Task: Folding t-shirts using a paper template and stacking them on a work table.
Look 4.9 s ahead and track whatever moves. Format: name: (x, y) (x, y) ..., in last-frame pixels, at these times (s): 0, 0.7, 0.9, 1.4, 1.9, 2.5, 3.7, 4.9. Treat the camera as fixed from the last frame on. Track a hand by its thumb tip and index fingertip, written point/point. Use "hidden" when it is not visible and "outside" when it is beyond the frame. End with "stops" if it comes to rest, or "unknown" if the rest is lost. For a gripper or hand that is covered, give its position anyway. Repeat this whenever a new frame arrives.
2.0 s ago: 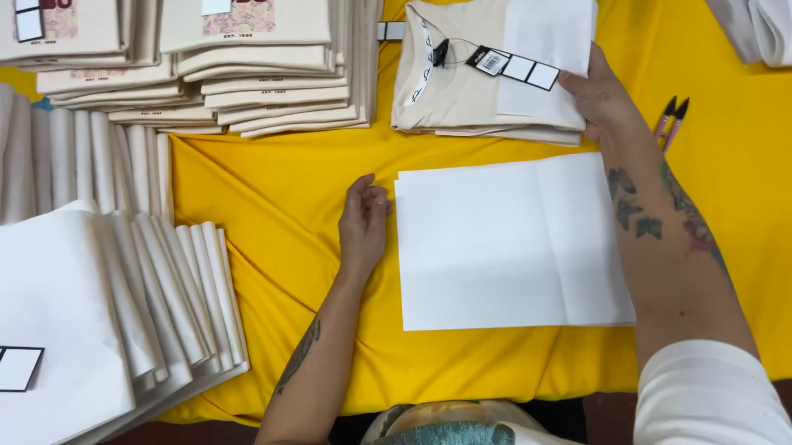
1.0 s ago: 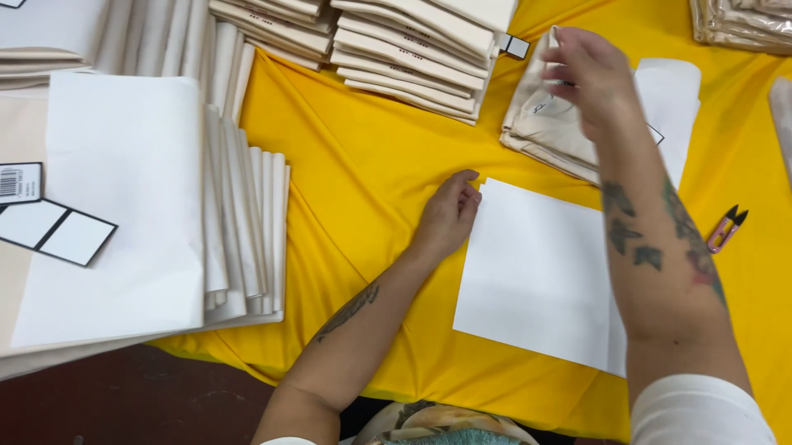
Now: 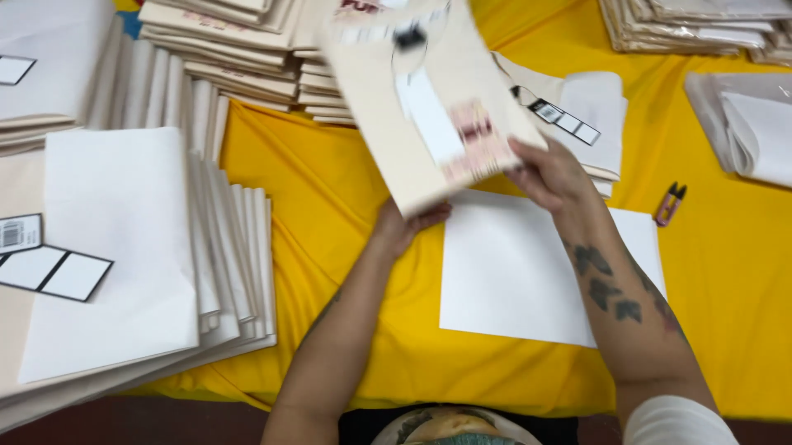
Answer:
cream folded FUBU t-shirt: (427, 99) (512, 254) (498, 260) (503, 258) (504, 258) (505, 260) (500, 255) (512, 258)
white paper sheet: (544, 269) (608, 290) (587, 275) (587, 276) (596, 275) (592, 278) (629, 275) (564, 264)
left hand: (417, 188)/(428, 182) (443, 264)/(430, 226) (434, 280)/(421, 243) (440, 270)/(429, 243) (438, 267)/(418, 235) (440, 266)/(418, 236) (437, 265)/(419, 236) (504, 261)/(506, 254)
right hand: (511, 138)/(505, 138) (614, 221)/(622, 204) (630, 241)/(636, 225) (628, 235)/(630, 236) (643, 233)/(645, 227) (639, 234)/(640, 234) (671, 236)/(641, 219) (606, 255)/(588, 238)

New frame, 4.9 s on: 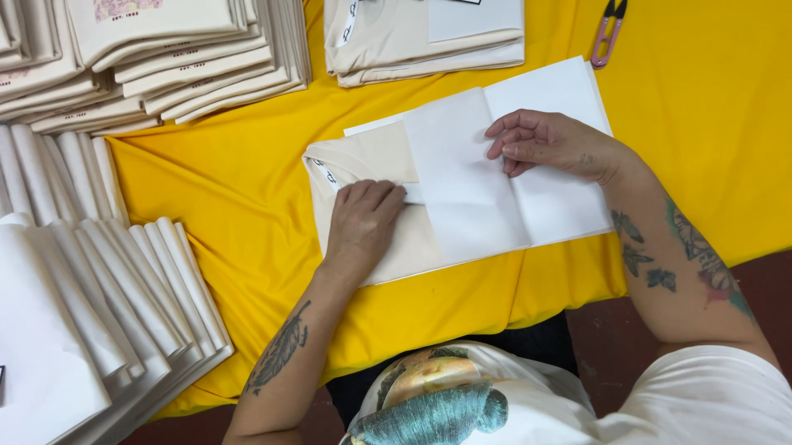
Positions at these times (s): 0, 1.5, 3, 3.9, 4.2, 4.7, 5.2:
cream folded FUBU t-shirt: (408, 195) outside (421, 2) stops
cream folded FUBU t-shirt: (155, 12) (155, 12) outside outside (314, 192) (405, 210) (414, 213)
white paper sheet: (468, 179) outside outside stops
white paper sheet: (563, 148) (563, 148) (563, 148) (563, 148) (563, 148) (537, 182) (537, 181)
left hand: (400, 202)/(403, 193) (316, 171)/(304, 143) (322, 205)/(335, 199) (302, 182)/(327, 169) (289, 205)/(316, 189) (349, 251)/(333, 220) (350, 246)/(319, 202)
right hand: (505, 152)/(488, 137) outside (171, 28)/(179, 21) (182, 36)/(228, 41) (379, 172)/(373, 166) (551, 117)/(561, 85) (559, 108)/(562, 111)

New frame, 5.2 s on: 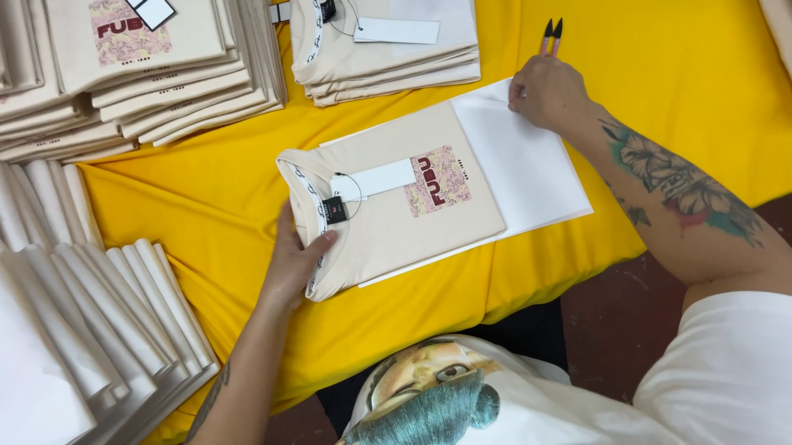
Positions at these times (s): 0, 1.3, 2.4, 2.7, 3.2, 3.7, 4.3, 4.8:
cream folded FUBU t-shirt: (390, 195) (396, 187) (379, 200) (377, 204) (380, 204) (370, 126) (379, 171) (371, 168)
white paper sheet: (501, 167) (504, 140) (441, 176) (437, 188) (438, 184) (450, 116) (438, 152) (434, 150)
left hand: (331, 231)/(299, 195) (455, 225)/(464, 227) (312, 213)/(271, 188) (313, 214)/(277, 191) (363, 227)/(349, 193) (229, 186)/(228, 169) (367, 203)/(359, 171) (389, 241)/(389, 209)
right hand: (514, 101)/(517, 104) (495, 56)/(515, 26) (470, 116)/(451, 118) (430, 167)/(425, 171) (424, 189)/(425, 176) (440, 123)/(426, 106) (467, 227)/(475, 134) (483, 209)/(465, 166)

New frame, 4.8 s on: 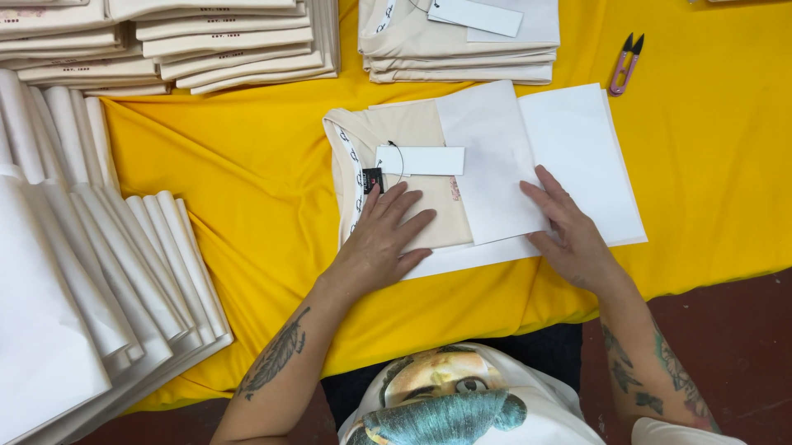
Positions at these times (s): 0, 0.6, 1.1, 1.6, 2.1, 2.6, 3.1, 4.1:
cream folded FUBU t-shirt: (431, 173) (437, 172) (439, 168) (426, 170) (427, 171) (434, 175) (417, 122) (452, 1)
white paper sheet: (490, 163) (551, 155) (569, 134) (489, 159) (483, 161) (490, 158) (486, 107) (513, 4)
left hand: (427, 250)/(433, 216) (415, 238)/(442, 219) (418, 241)/(441, 217) (408, 169)/(418, 140) (369, 141)/(374, 134) (349, 200)/(317, 167) (277, 181)/(294, 158) (316, 176)/(323, 154)
right hand: (534, 234)/(522, 186) (574, 181)/(553, 174) (588, 184)/(563, 174) (522, 211)/(503, 178) (464, 242)/(467, 204) (503, 179)/(497, 161) (493, 167)/(486, 138) outside

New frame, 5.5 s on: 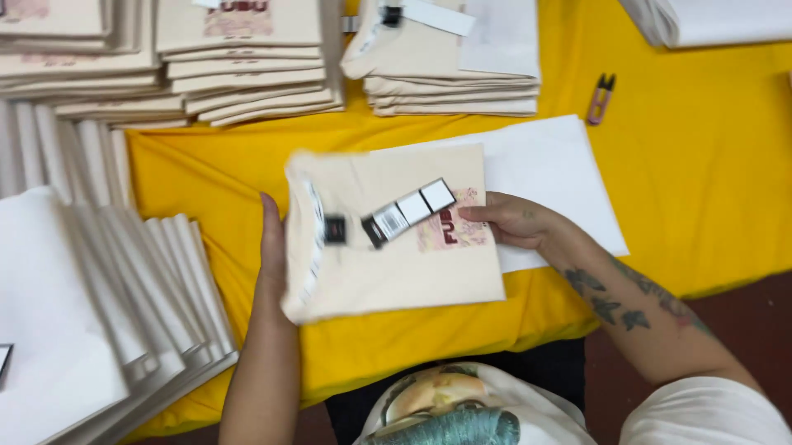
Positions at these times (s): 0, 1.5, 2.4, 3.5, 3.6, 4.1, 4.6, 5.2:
cream folded FUBU t-shirt: (396, 229) (428, 210) (433, 208) (450, 204) (451, 204) (448, 208) (447, 217) (428, 178)
white paper sheet: (532, 179) (554, 196) (563, 189) (507, 196) (506, 196) (496, 201) (497, 205) (496, 166)
left hand: (270, 193)/(331, 186) (368, 192)/(365, 183) (371, 191)/(368, 180) (442, 205)/(451, 182) (437, 195)/(442, 176) (469, 238)/(454, 171) (373, 196)/(344, 167) (304, 172)/(328, 161)
right hand: (455, 209)/(437, 210) (574, 122)/(570, 125) (577, 114)/(574, 112) (544, 161)/(531, 144) (535, 171)/(530, 148) (525, 182)/(520, 160) (526, 199)/(503, 195) (500, 184)/(491, 158)

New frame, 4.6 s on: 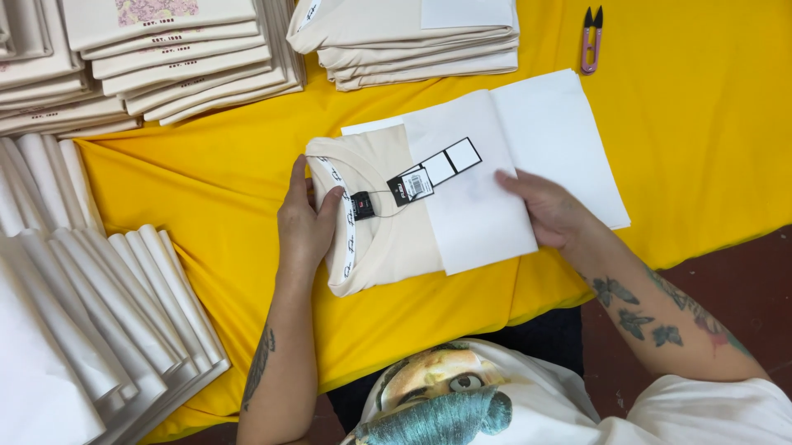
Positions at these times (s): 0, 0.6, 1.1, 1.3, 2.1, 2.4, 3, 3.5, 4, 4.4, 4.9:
cream folded FUBU t-shirt: (418, 200) (392, 162) outside outside outside stops
cream folded FUBU t-shirt: (161, 12) (161, 12) (161, 12) (161, 12) (161, 12) (161, 12) outside (313, 155) (400, 193) (412, 188) (411, 185)
white paper sheet: (470, 183) (461, 143) outside outside outside stops
white paper sheet: (551, 142) (551, 142) (551, 142) (551, 142) (551, 142) (551, 142) (551, 142) (551, 142) (539, 188) (543, 171) (545, 171)
left hand: (333, 190)/(298, 161) (251, 174)/(281, 155) (278, 177)/(302, 162) (280, 177)/(305, 164) (318, 182)/(323, 169) (316, 184)/(323, 173) (317, 193)/(327, 191) (243, 226)/(272, 211) (324, 202)/(301, 169) (339, 206)/(327, 175) (343, 205)/(329, 176)
right hand: (499, 175)/(478, 170) (466, 164)/(457, 133) outside outside (199, 69)/(201, 55) (162, 45)/(169, 34) (145, 0)/outside (380, 184)/(367, 160) (521, 149)/(523, 108) (548, 118)/(554, 102) (556, 106)/(560, 106)

